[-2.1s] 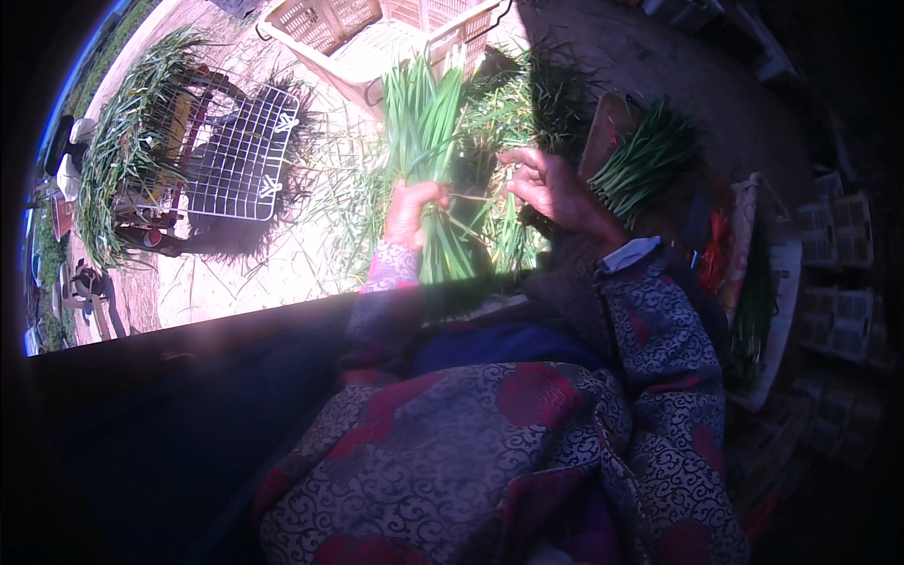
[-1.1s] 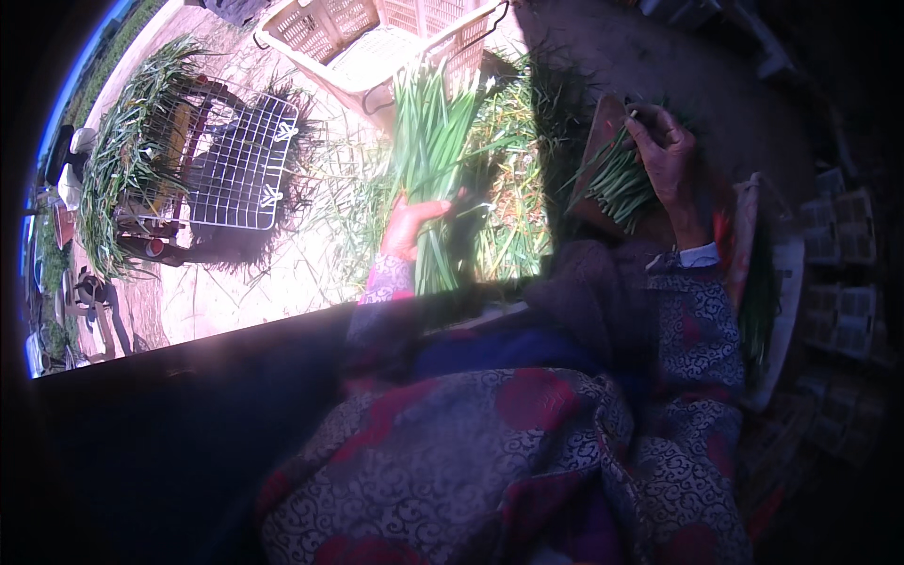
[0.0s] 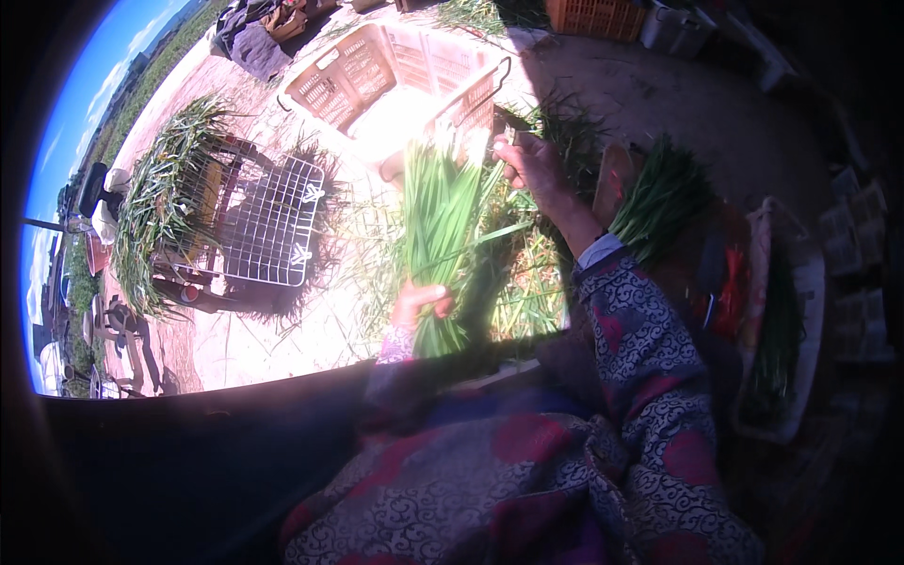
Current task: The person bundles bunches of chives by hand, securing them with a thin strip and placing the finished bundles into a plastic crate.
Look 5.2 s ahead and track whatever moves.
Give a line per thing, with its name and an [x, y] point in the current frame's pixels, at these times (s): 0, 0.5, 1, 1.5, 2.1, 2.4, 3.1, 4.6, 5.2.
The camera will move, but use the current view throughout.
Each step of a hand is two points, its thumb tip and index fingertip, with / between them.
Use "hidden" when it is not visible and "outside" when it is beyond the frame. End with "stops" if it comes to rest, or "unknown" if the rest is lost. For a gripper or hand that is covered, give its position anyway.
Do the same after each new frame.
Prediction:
bunch of chives with loose leaves: [436, 243] [435, 249] [434, 244] [432, 249] [414, 256] [414, 255] [443, 249] [430, 249] [436, 247]
bunch of neatly aligned chives: hidden hidden hidden [534, 259] [578, 218] [563, 263] hidden [562, 242] [565, 245]
left hand: [440, 289]/[449, 270] [436, 299]/[447, 283] [428, 301]/[452, 296] [425, 305]/[457, 287] [418, 300]/[413, 312] [425, 295]/[428, 301] [442, 297]/[446, 284] [431, 296]/[455, 289] [434, 298]/[458, 290]
right hand: [498, 145]/[499, 140] [547, 145]/[552, 158] [498, 170]/[492, 171] [480, 197]/[486, 185] [563, 140]/[545, 148] [521, 206]/[530, 195] [505, 220]/[513, 213] [524, 182]/[520, 182] [522, 180]/[530, 189]

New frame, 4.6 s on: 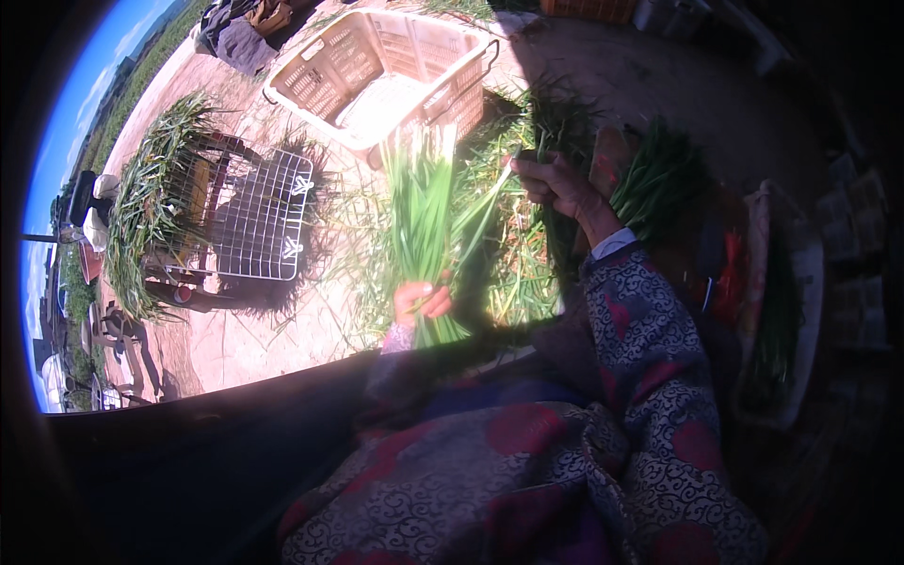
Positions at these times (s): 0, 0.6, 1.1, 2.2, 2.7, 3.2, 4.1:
bunch of chives with loose leaves: [421, 237] [427, 234] [430, 234] [442, 242] [430, 230] [394, 238] [424, 235]
bunch of neatly aligned chives: [555, 226] [559, 229] [555, 239] [550, 235] [552, 235] [577, 237] [518, 236]
left hand: [423, 285]/[448, 276] [427, 286]/[451, 278] [436, 284]/[455, 275] [434, 283]/[448, 270] [440, 278]/[429, 258] [407, 276]/[403, 259] [431, 275]/[436, 276]
right hand: [515, 166]/[511, 166] [512, 164]/[521, 173] [509, 184]/[510, 180] [497, 182]/[508, 186] [513, 176]/[513, 171] [576, 185]/[576, 182] [499, 162]/[479, 155]

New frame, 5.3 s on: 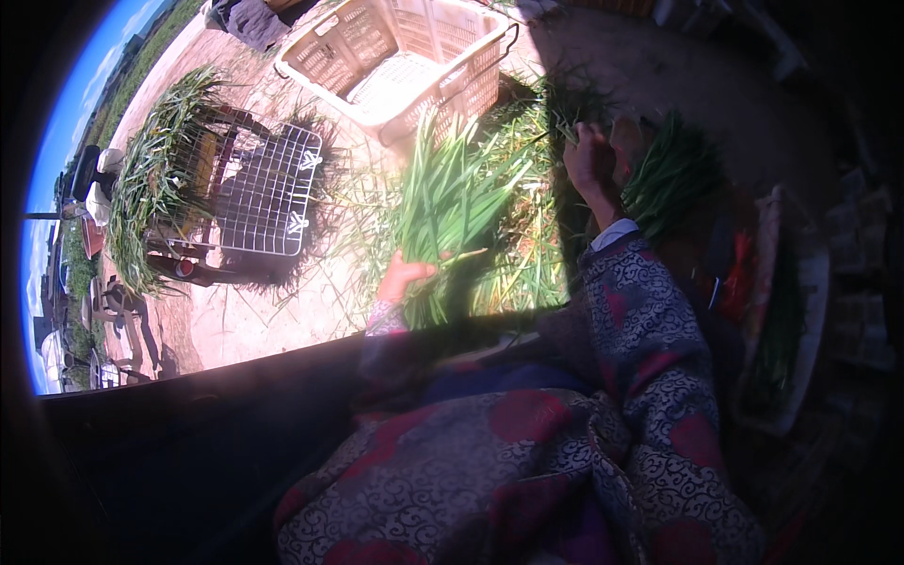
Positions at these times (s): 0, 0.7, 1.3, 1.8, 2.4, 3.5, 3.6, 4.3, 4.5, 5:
bunch of chives with loose leaves: [441, 219] [447, 221] [413, 224] [425, 224] [452, 222] [416, 218] [414, 219] [417, 218] [413, 220] [443, 209]
bunch of neatly aligned chives: [576, 215] [543, 233] [578, 213] [542, 234] [540, 227] [582, 216] [582, 216] [572, 222] [578, 213] [520, 252]
left hand: [430, 266]/[432, 236] [445, 267]/[458, 244] [419, 260]/[428, 259] [435, 264]/[440, 236] [440, 266]/[444, 250] [421, 266]/[419, 236] [421, 268]/[419, 234] [418, 260]/[420, 239] [419, 260]/[421, 239] [462, 236]/[455, 210]
right hand: [562, 142]/[572, 132] [498, 155]/[509, 165] [576, 132]/[585, 135] [515, 157]/[514, 164] [493, 159]/[497, 155] [588, 133]/[598, 140] [592, 132]/[602, 141] [561, 134]/[577, 139] [565, 129]/[577, 126] [470, 209]/[472, 210]

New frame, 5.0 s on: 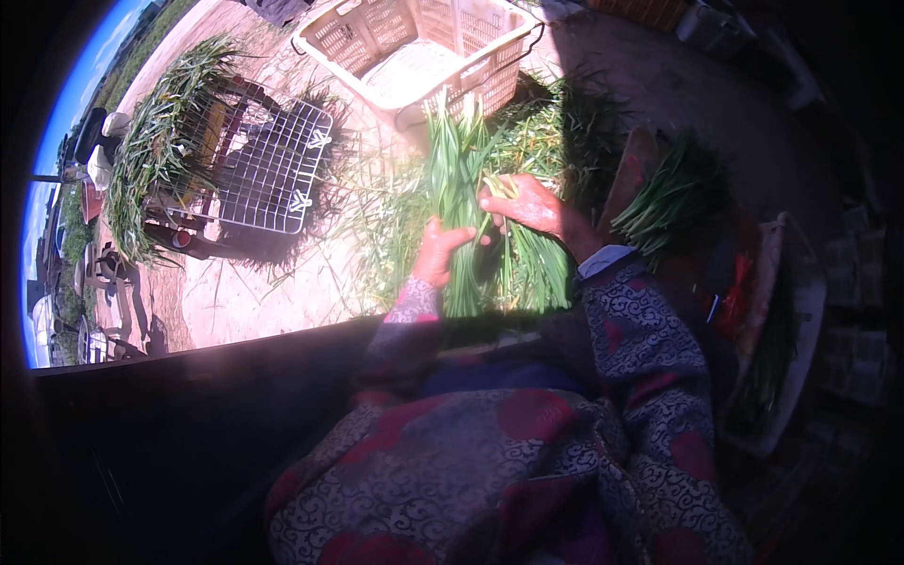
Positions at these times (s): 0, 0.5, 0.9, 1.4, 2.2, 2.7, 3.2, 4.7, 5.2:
bunch of chives with loose leaves: [456, 201] [459, 202] [472, 210] [455, 211] [439, 209] [419, 207] [471, 220] [429, 202] [431, 205]
bunch of neatly aligned chives: [531, 251] [542, 253] [583, 219] [572, 228] [575, 223] [592, 220] [546, 230] [585, 221] [587, 222]
left hand: [474, 230]/[469, 202] [475, 232]/[473, 212] [471, 253]/[468, 225] [451, 252]/[446, 221] [438, 251]/[433, 216] [413, 236]/[425, 230] [454, 264]/[459, 234] [450, 238]/[442, 211] [441, 239]/[439, 218]
right hand: [485, 203]/[487, 204] [486, 215]/[493, 219] [545, 140]/[550, 130] [520, 163]/[528, 139] [552, 143]/[558, 136] [595, 139]/[601, 142] [512, 164]/[517, 151] [576, 152]/[587, 142] [582, 147]/[593, 148]

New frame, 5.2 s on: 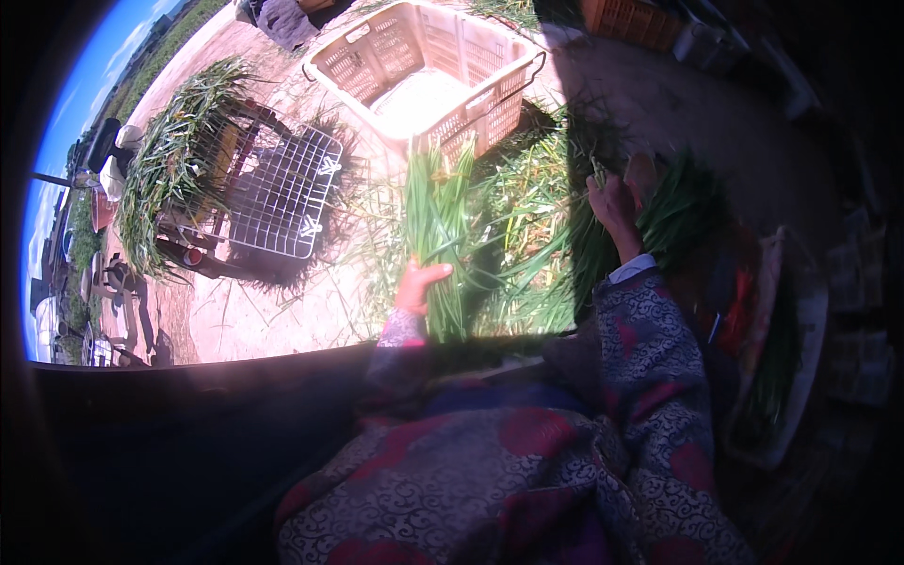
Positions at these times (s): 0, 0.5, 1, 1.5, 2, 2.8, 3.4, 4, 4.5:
bunch of chives with loose leaves: [438, 233] [485, 257] [471, 251] [457, 251] [459, 252] [456, 249] [462, 250] [444, 246] [460, 255]
bunch of neatly aligned chives: [589, 247] [551, 256] [556, 259] [568, 262] [560, 267] [568, 266] [549, 258] [592, 243] [545, 261]
left hand: [448, 266]/[446, 245] [474, 297]/[493, 268] [479, 261]/[483, 263] [464, 264]/[465, 258] [462, 276]/[464, 251] [464, 264]/[460, 252] [481, 273]/[477, 258] [454, 249]/[459, 246] [473, 257]/[478, 260]
right hand: [583, 174]/[594, 174] [524, 187]/[530, 184] [528, 192]/[532, 191] [529, 184]/[537, 180] [539, 200]/[543, 200] [525, 214]/[536, 215] [521, 187]/[524, 186] [608, 167]/[617, 164] [517, 196]/[517, 185]

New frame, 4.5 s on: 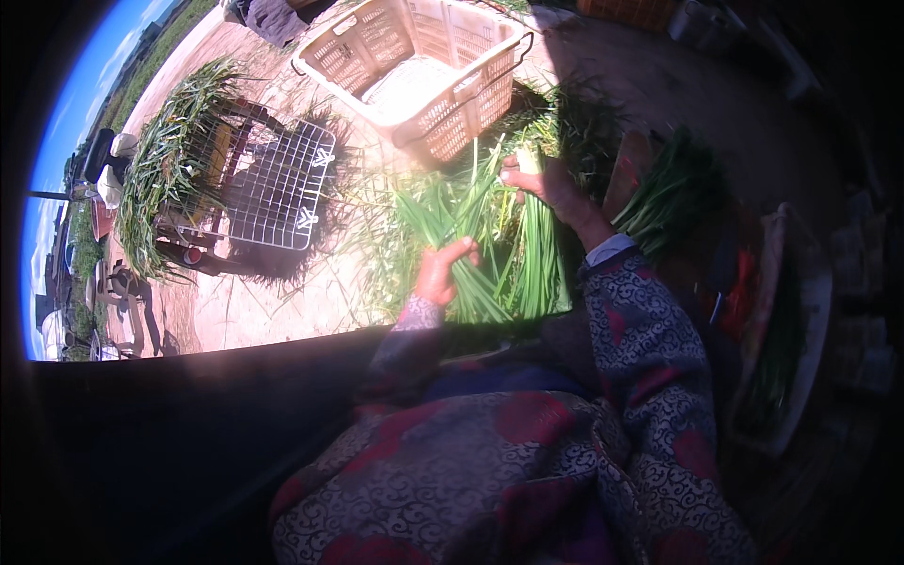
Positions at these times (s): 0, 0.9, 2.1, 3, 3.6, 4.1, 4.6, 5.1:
bunch of chives with loose leaves: [452, 237] [440, 241] [428, 234] [446, 233] [449, 238] [449, 243] [429, 238] [469, 235]
bunch of neatly aligned chives: [538, 240] [557, 244] [578, 231] [539, 239] [540, 247] [546, 245] [567, 236] [535, 253]
left hand: [465, 239]/[471, 241] [446, 235]/[448, 235] [441, 225]/[437, 227] [464, 235]/[461, 232] [473, 241]/[472, 233] [468, 243]/[469, 235] [437, 227]/[441, 211] [490, 229]/[493, 224]
right hand: [506, 176]/[507, 165] [526, 178]/[533, 181] [561, 158]/[577, 151] [514, 164]/[518, 161] [497, 186]/[497, 173] [511, 190]/[512, 180] [545, 168]/[553, 162] [501, 194]/[499, 185]

